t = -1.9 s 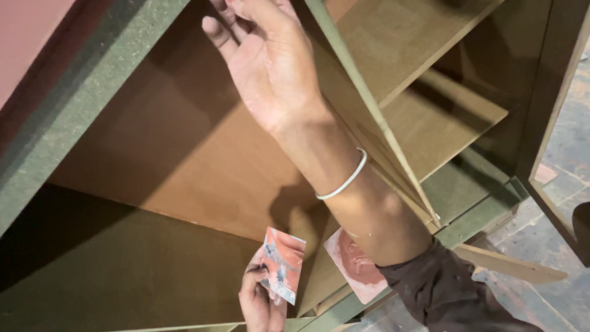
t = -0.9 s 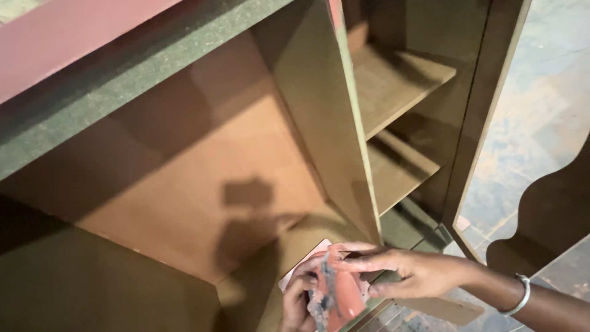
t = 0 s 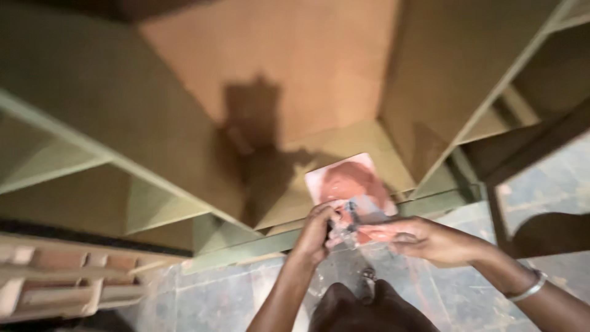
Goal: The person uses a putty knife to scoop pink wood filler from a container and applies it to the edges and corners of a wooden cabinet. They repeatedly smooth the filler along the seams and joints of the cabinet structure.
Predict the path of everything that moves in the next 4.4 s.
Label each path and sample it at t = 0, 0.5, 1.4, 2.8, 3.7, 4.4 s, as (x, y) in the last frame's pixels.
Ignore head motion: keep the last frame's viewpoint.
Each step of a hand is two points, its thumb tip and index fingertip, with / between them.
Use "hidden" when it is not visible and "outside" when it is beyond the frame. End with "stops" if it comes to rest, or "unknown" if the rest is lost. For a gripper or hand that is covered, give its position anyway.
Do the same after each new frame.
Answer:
flat metal putty knife: (360, 221) (296, 266) (265, 241) (222, 224) (217, 216) (213, 244)
left hand: (337, 210)/(346, 203) (274, 249)/(289, 237) (238, 234)/(251, 216) (192, 238)/(202, 208) (189, 230)/(195, 203) (185, 261)/(191, 228)
right hand: (388, 250)/(360, 232) (332, 275)/(295, 231) (293, 249)/(253, 246) (59, 22)/outside outside (206, 220)/(158, 234)

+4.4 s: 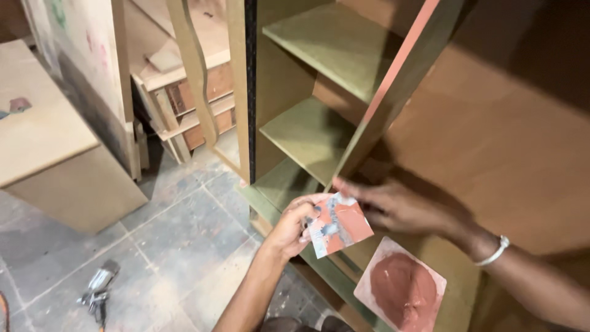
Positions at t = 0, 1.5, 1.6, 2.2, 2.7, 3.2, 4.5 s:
flat metal putty knife: (338, 224) (327, 219) (324, 221) (302, 245) (296, 267) (296, 284) (294, 280)
left hand: (315, 213)/(336, 200) (304, 215)/(321, 200) (300, 218)/(316, 202) (280, 246)/(293, 229) (272, 269)/(286, 252) (275, 287)/(287, 264) (271, 285)/(281, 268)
right hand: (364, 211)/(343, 190) (428, 47)/(394, 23) (408, 80)/(371, 58) (374, 126)/(342, 116) (367, 131)/(340, 119) (316, 260)/(291, 245) (326, 172)/(291, 157)

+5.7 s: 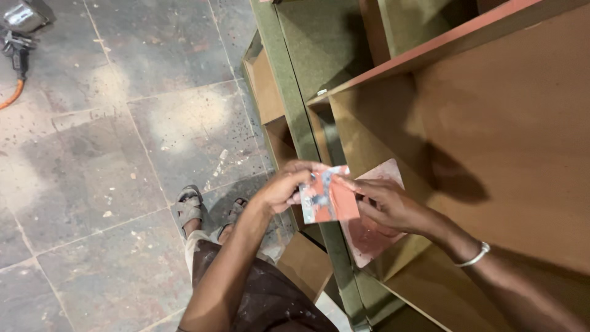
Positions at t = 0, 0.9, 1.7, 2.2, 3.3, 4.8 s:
flat metal putty knife: (328, 195) (307, 176) (294, 185) (310, 187) (287, 178) (374, 228)
left hand: (310, 183)/(330, 174) (286, 173)/(302, 163) (271, 182)/(283, 170) (291, 176)/(309, 165) (267, 176)/(279, 167) (360, 203)/(372, 200)
right hand: (358, 206)/(335, 175) (401, 99)/(390, 56) (347, 118)/(320, 94) (340, 181)/(312, 156) (355, 108)/(335, 97) (413, 253)/(400, 208)

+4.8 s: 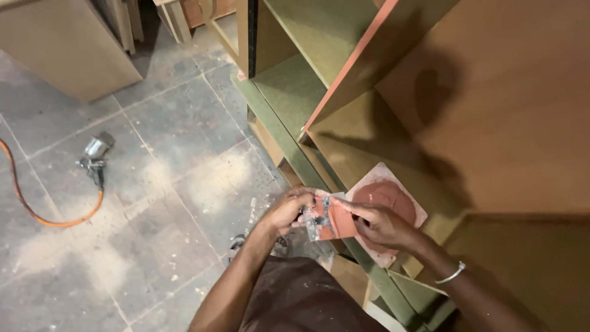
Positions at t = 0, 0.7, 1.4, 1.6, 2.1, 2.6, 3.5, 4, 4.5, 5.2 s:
flat metal putty knife: (330, 217) (332, 227) (418, 256) (409, 257) (429, 230) (423, 202) (424, 206) (491, 271) (426, 322) (418, 322)
square tray of pink wood filler: (383, 208) (383, 208) (385, 208) (380, 211) (394, 189) (399, 182) (389, 189) stops
left hand: (312, 203)/(323, 197) (321, 208)/(339, 207) (365, 202)/(359, 189) (354, 195)/(353, 180) (370, 170)/(369, 155) (380, 179)/(382, 170) (366, 185)/(370, 182) (473, 262)/(476, 264) (439, 307)/(442, 314) (434, 312)/(433, 318)
right hand: (355, 224)/(330, 197) (356, 249)/(359, 207) (422, 259)/(417, 255) (419, 264)/(412, 259) (431, 235)/(426, 229) (419, 197)/(421, 201) (406, 200)/(407, 196) (495, 298)/(507, 289) outside (427, 316)/outside

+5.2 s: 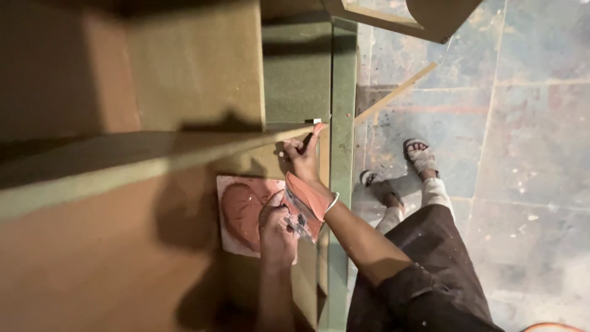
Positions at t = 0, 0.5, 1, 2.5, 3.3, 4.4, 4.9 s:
flat metal putty knife: (305, 207) (317, 204) (319, 201) (303, 209) (241, 250) (284, 242) (298, 218)
left hand: (282, 211)/(287, 192) (294, 200)/(303, 185) (295, 201)/(303, 186) (284, 204)/(292, 187) (225, 247)/(226, 230) (254, 230)/(259, 215) (269, 212)/(274, 196)
right hand: (289, 146)/(322, 122) (353, 130)/(342, 107) (322, 152)/(331, 126) (301, 150)/(333, 124) (230, 183)/(253, 138) (342, 230)/(259, 249) (358, 255)/(306, 244)

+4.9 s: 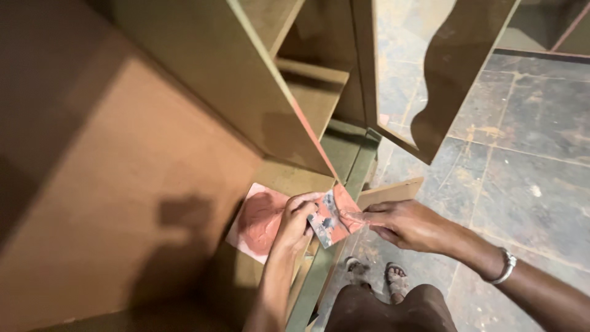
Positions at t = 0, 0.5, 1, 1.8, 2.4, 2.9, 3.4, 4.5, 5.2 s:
flat metal putty knife: (335, 216) (291, 217) (276, 223) (272, 229) (270, 228) (256, 233) (239, 240) (249, 246) (245, 246)
left hand: (316, 205)/(321, 196) (277, 216)/(282, 200) (264, 226)/(265, 214) (261, 231)/(269, 211) (258, 233)/(265, 216) (247, 237)/(249, 231) (229, 245)/(238, 225) (238, 251)/(239, 243) (233, 251)/(237, 235)
right hand: (378, 231)/(344, 213) (303, 140)/(340, 119) (306, 139)/(345, 125) (263, 141)/(299, 90) (287, 122)/(323, 85) (288, 123)/(329, 104) (227, 56)/(300, 19) (263, 99)/(283, 68) (161, 35)/outside

